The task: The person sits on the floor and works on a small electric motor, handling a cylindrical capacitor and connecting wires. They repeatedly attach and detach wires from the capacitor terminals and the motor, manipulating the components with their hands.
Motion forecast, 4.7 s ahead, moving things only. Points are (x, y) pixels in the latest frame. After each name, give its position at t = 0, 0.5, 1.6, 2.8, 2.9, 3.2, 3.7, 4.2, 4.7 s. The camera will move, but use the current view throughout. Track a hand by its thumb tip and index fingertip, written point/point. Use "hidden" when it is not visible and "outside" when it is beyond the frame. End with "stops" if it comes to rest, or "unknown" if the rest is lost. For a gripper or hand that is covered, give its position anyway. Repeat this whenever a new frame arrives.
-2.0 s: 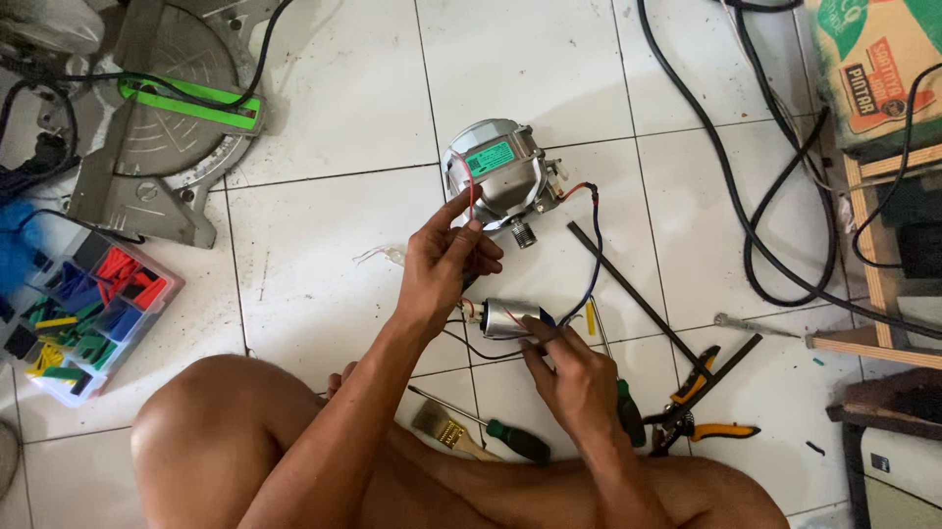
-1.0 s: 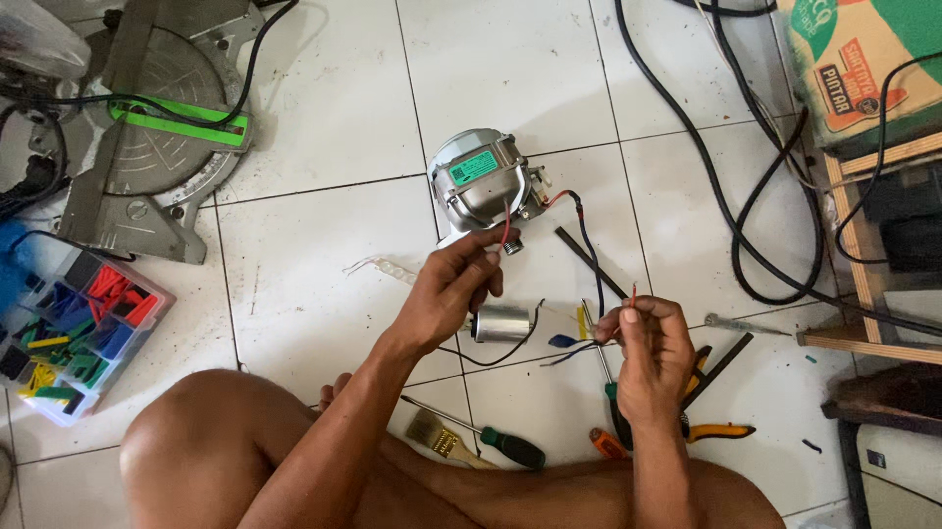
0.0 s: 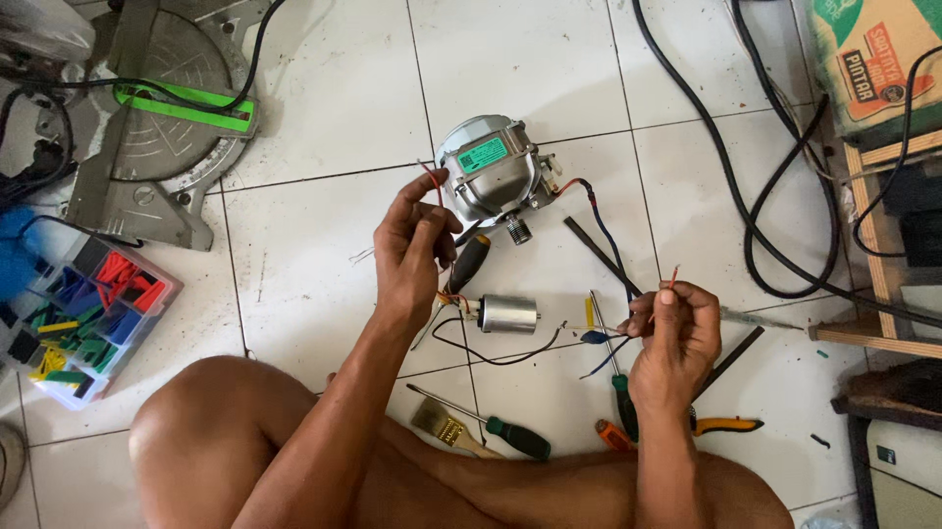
red capacitor wire: (440, 198) (515, 239) (553, 293) (549, 300) hidden hidden hidden hidden hidden
motor wire bundle: (615, 257) (612, 258) (587, 259) (569, 256) (565, 252) (565, 245) (551, 245) (555, 243) (546, 243)
left hand: (434, 218)/(440, 176) (518, 252)/(533, 224) (552, 300)/(563, 289) (555, 311)/(558, 306) (550, 306)/(547, 309) (543, 300)/(532, 311) (543, 308)/(532, 308) (542, 303)/(529, 309) (545, 306)/(536, 304)
right hand: (669, 295)/(667, 291) (643, 296)/(642, 293) (574, 306)/(565, 306) (561, 301)/(558, 292) (563, 299)/(560, 300) (571, 295)/(566, 313) (565, 297)/(552, 297) (567, 298)/(563, 316) (556, 301)/(557, 299)

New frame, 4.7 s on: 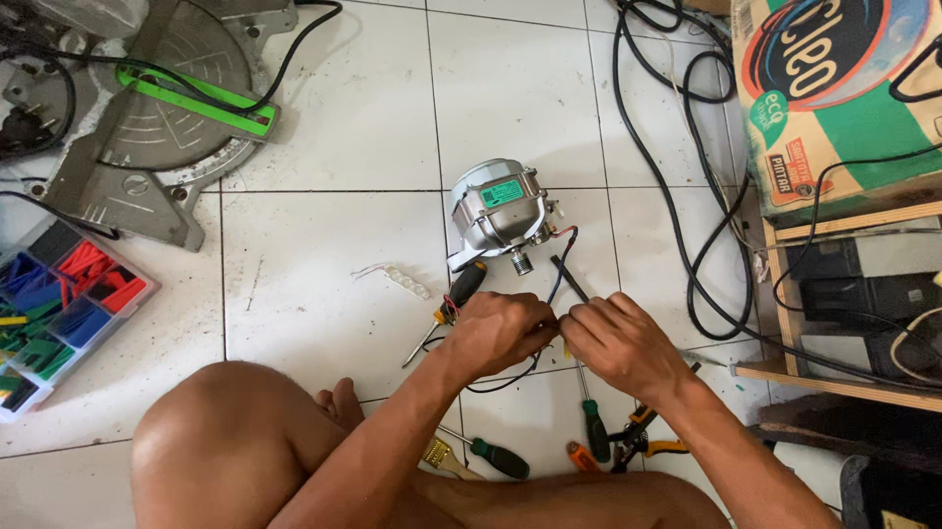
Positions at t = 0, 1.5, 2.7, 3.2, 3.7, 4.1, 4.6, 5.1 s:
red capacitor wire: hidden (523, 319) (605, 345) (545, 377) stops
black capacitor wire: (487, 389) (487, 389) (539, 386) (458, 373) stops
left hand: (553, 331)/(543, 330) (520, 264)/(514, 267) (563, 305)/(560, 297) (536, 409)/(538, 380) (538, 410)/(547, 401) (553, 393)/(564, 387) (578, 360)/(580, 345) (575, 356)/(578, 350)
right hand: (566, 328)/(567, 325) (611, 329)/(608, 326) (591, 377)/(588, 365) (561, 388)/(552, 379) (580, 384)/(573, 395) (600, 370)/(593, 379) (602, 355)/(604, 347) (599, 354)/(593, 348)

